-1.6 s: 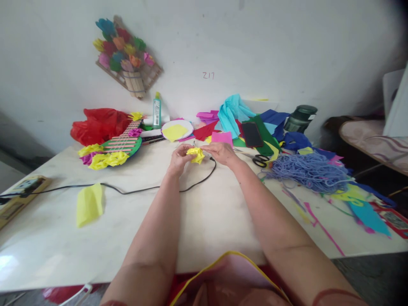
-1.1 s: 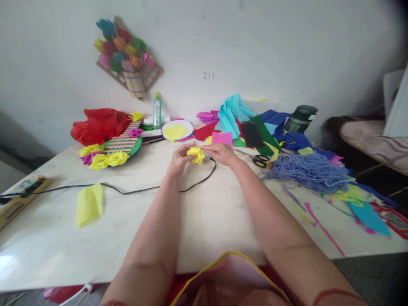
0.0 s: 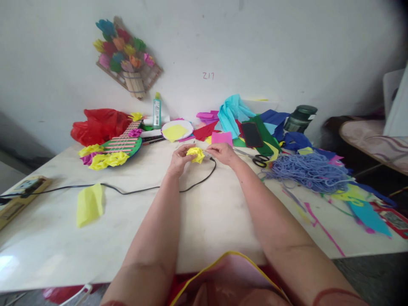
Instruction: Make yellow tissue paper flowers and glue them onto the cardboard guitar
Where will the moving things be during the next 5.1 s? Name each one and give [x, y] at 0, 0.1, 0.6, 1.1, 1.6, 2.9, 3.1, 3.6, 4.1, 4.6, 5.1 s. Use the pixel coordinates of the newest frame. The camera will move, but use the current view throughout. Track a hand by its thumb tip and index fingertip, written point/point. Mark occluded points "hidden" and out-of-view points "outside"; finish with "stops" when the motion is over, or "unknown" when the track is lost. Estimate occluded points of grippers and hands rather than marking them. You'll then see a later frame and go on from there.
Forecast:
left hand: [198, 156]/[195, 146] [198, 156]/[195, 146] [199, 158]/[198, 149] [200, 158]/[198, 150] [200, 159]/[199, 151] [201, 159]/[199, 152] [200, 159]/[199, 152] [201, 160]/[199, 153] [199, 158]/[197, 150] [197, 155]/[192, 144] [194, 151]/[188, 140]

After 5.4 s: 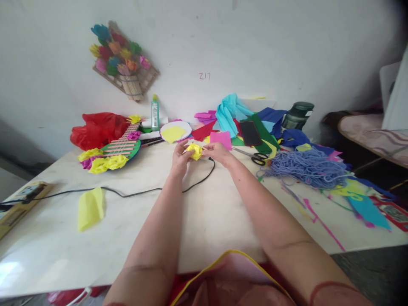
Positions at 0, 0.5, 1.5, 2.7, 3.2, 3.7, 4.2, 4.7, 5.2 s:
right hand: [201, 153]/[200, 151] [206, 151]/[202, 148] [210, 145]/[212, 152] [209, 149]/[215, 155] [207, 151]/[204, 149] [205, 150]/[202, 151] [202, 150]/[199, 148] [204, 150]/[196, 144] [205, 150]/[195, 145]

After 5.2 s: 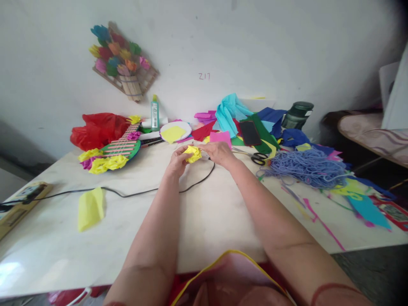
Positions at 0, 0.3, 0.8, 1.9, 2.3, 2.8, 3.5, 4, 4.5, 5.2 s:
right hand: [205, 150]/[195, 145] [204, 150]/[194, 144] [205, 150]/[195, 146] [201, 150]/[198, 149] [202, 149]/[200, 151] [203, 150]/[197, 150] [202, 150]/[198, 151] [203, 149]/[198, 151] [202, 149]/[199, 152] [202, 149]/[202, 150]

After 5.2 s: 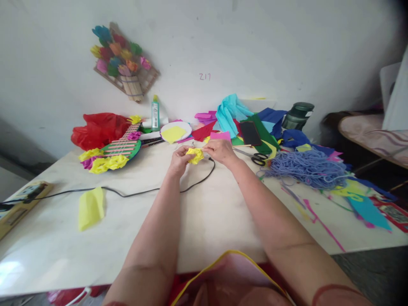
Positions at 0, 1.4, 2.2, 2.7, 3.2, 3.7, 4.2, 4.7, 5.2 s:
yellow tissue paper flower: [196, 155] [190, 152] [191, 151] [183, 149] [182, 150] [178, 156] stops
thin wooden stick: [207, 149] [209, 147] [216, 151] [216, 154] [218, 151] [206, 152] [199, 155] stops
left hand: [196, 155]/[193, 149] [191, 152]/[186, 147] [191, 151]/[186, 142] [184, 147]/[180, 145] [183, 148]/[179, 145] [179, 156]/[175, 149] [178, 156]/[176, 150] [180, 156]/[179, 148] [182, 156]/[176, 148]
right hand: [202, 149]/[202, 151] [209, 147]/[209, 149] [218, 152]/[217, 152] [219, 156]/[218, 152] [224, 154]/[222, 152] [208, 154]/[208, 154] [202, 159]/[199, 158] stops

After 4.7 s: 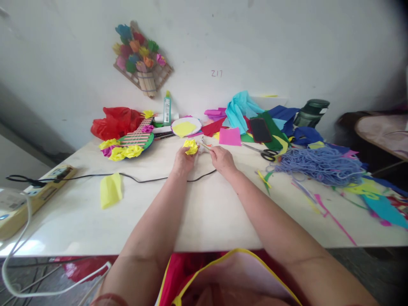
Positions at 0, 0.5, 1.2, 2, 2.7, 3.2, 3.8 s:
yellow tissue paper flower: [191, 147] [190, 146] [193, 147] [196, 148] [198, 149] stops
left hand: [191, 148]/[190, 141] [193, 148]/[187, 141] [196, 149]/[190, 143] [198, 150]/[194, 142] [199, 151]/[195, 136] stops

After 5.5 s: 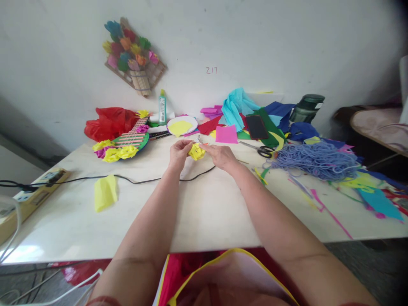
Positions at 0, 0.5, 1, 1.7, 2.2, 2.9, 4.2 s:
yellow tissue paper flower: [197, 151] [197, 152] [197, 151] [193, 148] stops
left hand: [195, 143]/[192, 143] [195, 143]/[191, 143] [196, 149]/[195, 142] [193, 147]/[189, 141] [192, 146]/[183, 138] [191, 147]/[185, 138] [193, 146]/[188, 142]
right hand: [213, 154]/[199, 145] [211, 154]/[199, 146] [211, 152]/[200, 145] [209, 151]/[205, 145] [210, 150]/[205, 147] [208, 151]/[206, 148] [208, 151]/[207, 151]

